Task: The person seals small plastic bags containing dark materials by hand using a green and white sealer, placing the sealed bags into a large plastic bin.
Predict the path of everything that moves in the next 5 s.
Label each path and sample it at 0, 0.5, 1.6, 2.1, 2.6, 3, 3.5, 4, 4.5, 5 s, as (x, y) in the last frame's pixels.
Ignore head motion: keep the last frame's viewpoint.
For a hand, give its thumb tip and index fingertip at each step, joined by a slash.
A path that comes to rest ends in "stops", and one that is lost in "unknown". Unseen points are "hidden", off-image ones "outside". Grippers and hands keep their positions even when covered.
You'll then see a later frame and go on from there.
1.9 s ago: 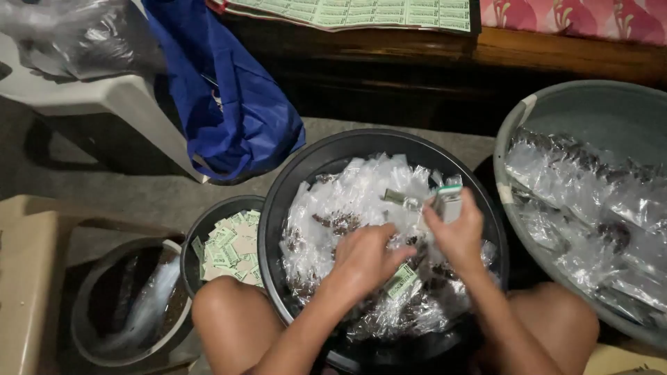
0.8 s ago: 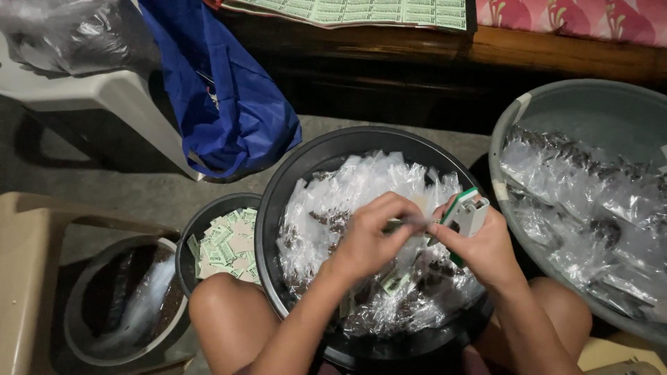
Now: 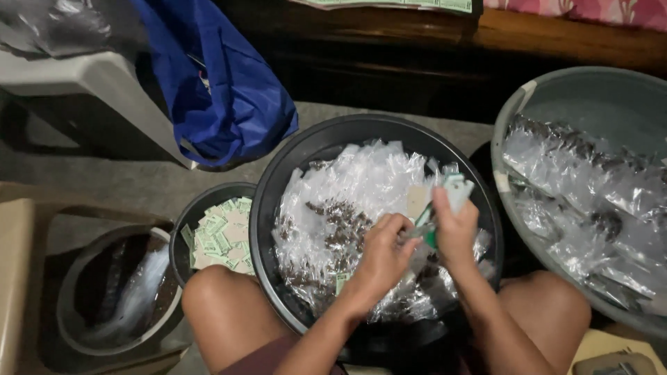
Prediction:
green and white stapler-style sealer: (448, 200) (449, 210) (444, 188) (474, 185) (472, 190) (434, 172) (449, 208) (474, 203) (438, 184) (476, 219)
bunch of small filled plastic bags with green label: (417, 255) (409, 237) (405, 202) (414, 205) (416, 221) (413, 236) (412, 229) (428, 218) (395, 195) (419, 236)
left hand: (422, 245)/(415, 234) (413, 221)/(412, 216) (390, 159)/(377, 155) (430, 205)/(419, 154) (403, 207)/(414, 198) (411, 225)/(410, 215) (403, 209)/(403, 204) (339, 173)/(338, 177) (383, 153)/(369, 148) (387, 145)/(375, 149)
right hand: (438, 192)/(439, 201) (426, 222)/(428, 212) (418, 193)/(437, 184) (437, 193)/(454, 180) (431, 199)/(446, 188) (415, 163)/(421, 185) (429, 220)/(440, 216) (448, 207)/(462, 214) (413, 190)/(427, 178) (444, 234)/(462, 222)

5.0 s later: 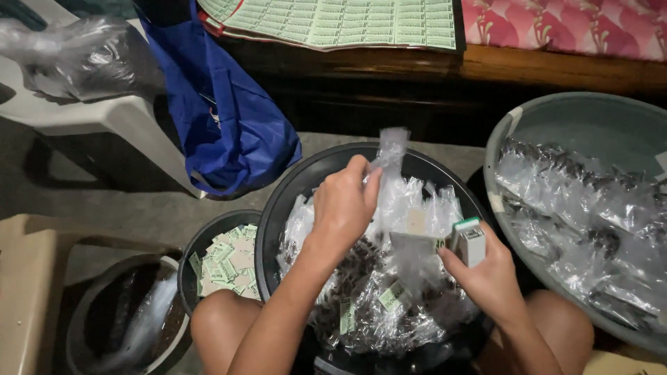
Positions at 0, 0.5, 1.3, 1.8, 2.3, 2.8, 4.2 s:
green and white stapler-style sealer: (469, 242) (476, 207) (463, 224) (441, 185) (432, 189) (454, 230) (434, 244)
bunch of small filled plastic bags with green label: (416, 260) (422, 224) (404, 252) (418, 256) (411, 254) (402, 257) (410, 281)
left hand: (379, 175)/(368, 179) (432, 237)/(403, 210) (410, 239)/(397, 215) (414, 240)/(413, 230) (416, 246)/(407, 236) (396, 239)/(371, 227) (418, 267)/(420, 226)
right hand: (439, 257)/(456, 245) (436, 209)/(447, 196) (423, 229)/(439, 222) (421, 179)/(429, 200) (413, 185)/(422, 201) (422, 250)/(432, 239) (423, 271)/(429, 238)

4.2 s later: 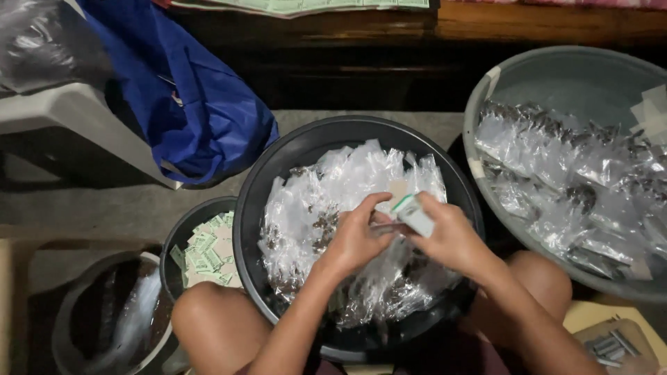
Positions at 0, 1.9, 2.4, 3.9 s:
green and white stapler-style sealer: (413, 216) (497, 180) (388, 238) (422, 178)
bunch of small filled plastic bags with green label: hidden hidden (366, 258) (372, 212)
left hand: (398, 240)/(398, 199) (330, 285)/(331, 272) (344, 242)/(346, 235) (374, 196)/(369, 180)
right hand: (404, 244)/(407, 211) (470, 204)/(480, 189) (377, 257)/(381, 230) (384, 195)/(401, 180)

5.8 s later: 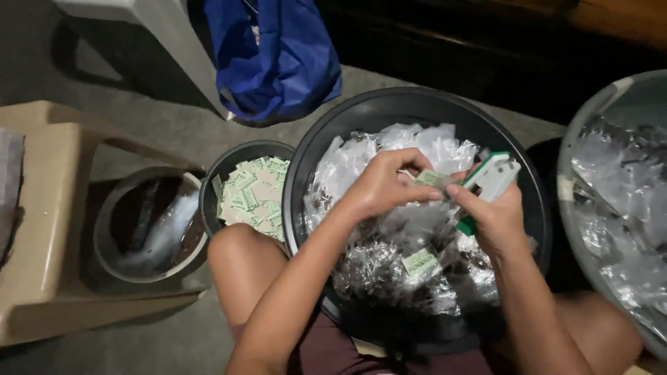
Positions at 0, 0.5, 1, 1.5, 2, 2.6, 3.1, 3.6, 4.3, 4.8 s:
green and white stapler-style sealer: (488, 182) (521, 203) (477, 198) (478, 182) (503, 181) (506, 185) (493, 199) (495, 214) (469, 196) (534, 196)
bunch of small filled plastic bags with green label: (425, 203) (460, 211) (430, 212) (431, 204) (437, 214) (439, 228) (434, 232) (444, 221) (421, 201) (457, 195)
left hand: (436, 199)/(428, 174) (340, 200)/(347, 198) (395, 161)/(386, 159) (418, 207)/(410, 199) (430, 200)/(448, 199) (434, 219)/(432, 208) (421, 225)/(423, 215) (336, 174)/(335, 176) (414, 156)/(397, 153) (472, 206)/(475, 161)
right hand: (445, 187)/(462, 174) (485, 201)/(500, 198) (445, 202)/(464, 189) (440, 181)/(459, 173) (448, 190)/(469, 181) (476, 170)/(479, 181) (450, 203)/(468, 199) (462, 218)/(477, 209) (439, 198)/(459, 188) (475, 197)/(506, 183)

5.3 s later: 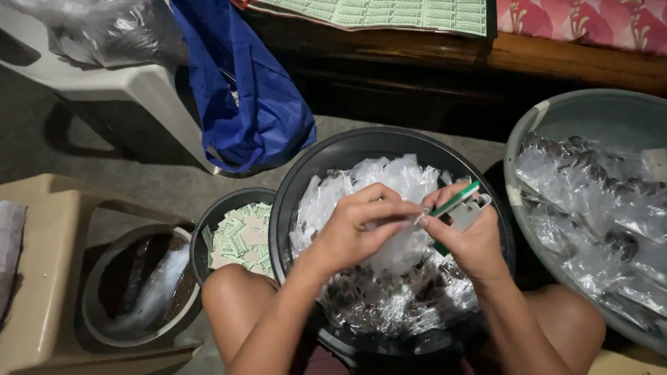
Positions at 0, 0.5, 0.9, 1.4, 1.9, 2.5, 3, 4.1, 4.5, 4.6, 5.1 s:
green and white stapler-style sealer: (460, 207) (453, 179) (449, 184) (437, 185) (448, 220) (434, 228) (441, 237) outside outside (657, 276) hidden
bunch of small filled plastic bags with green label: (404, 237) (415, 239) (411, 243) (411, 244) (403, 237) (395, 242) (398, 256) (589, 194) outside outside hidden
left hand: (413, 225)/(420, 210) (421, 229)/(417, 215) (409, 233)/(402, 223) (417, 240)/(409, 229) (403, 228)/(377, 217) (381, 242)/(386, 235) (418, 238)/(367, 165) (385, 295)/(390, 282) (364, 289)/(368, 276) (356, 286)/(360, 275) (365, 272)/(367, 268)
right hand: (415, 218)/(436, 205) (437, 171)/(442, 191) (430, 175)/(438, 193) (419, 177)/(423, 194) (415, 231)/(430, 224) (413, 239)/(424, 227) (418, 243)/(426, 236) (659, 178)/outside outside (661, 294)/outside (591, 257)/(611, 262)

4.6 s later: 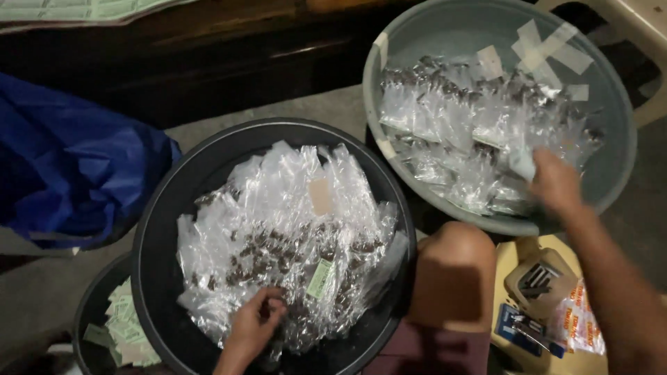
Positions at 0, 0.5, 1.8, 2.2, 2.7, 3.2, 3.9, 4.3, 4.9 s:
green and white stapler-style sealer: (523, 165) hidden (354, 200) (363, 196) (366, 194) (360, 197) (366, 209) (395, 210) (388, 217)
small green printed label: (320, 278) (320, 278) (327, 222) (334, 215) (336, 216) (329, 218) (329, 232) (355, 230) (349, 234)
small clear bag of dark material: hidden hidden hidden hidden hidden (232, 209) (191, 185) (264, 226) hidden
left hand: (281, 310)/(281, 294) (283, 291)/(285, 285) (228, 256)/(213, 256) (263, 215)/(222, 197) (256, 220)/(231, 201) (238, 198)/(242, 196) (193, 209)/(185, 217) (286, 239)/(260, 223) (277, 274)/(272, 275)
right hand: (530, 178)/(540, 163) (472, 172)/(488, 168) (337, 219)/(350, 203) (344, 218)/(359, 201) (346, 215)/(360, 199) (345, 211)/(355, 204) (346, 225)/(359, 218) (368, 231)/(383, 210) (361, 237)/(375, 219)

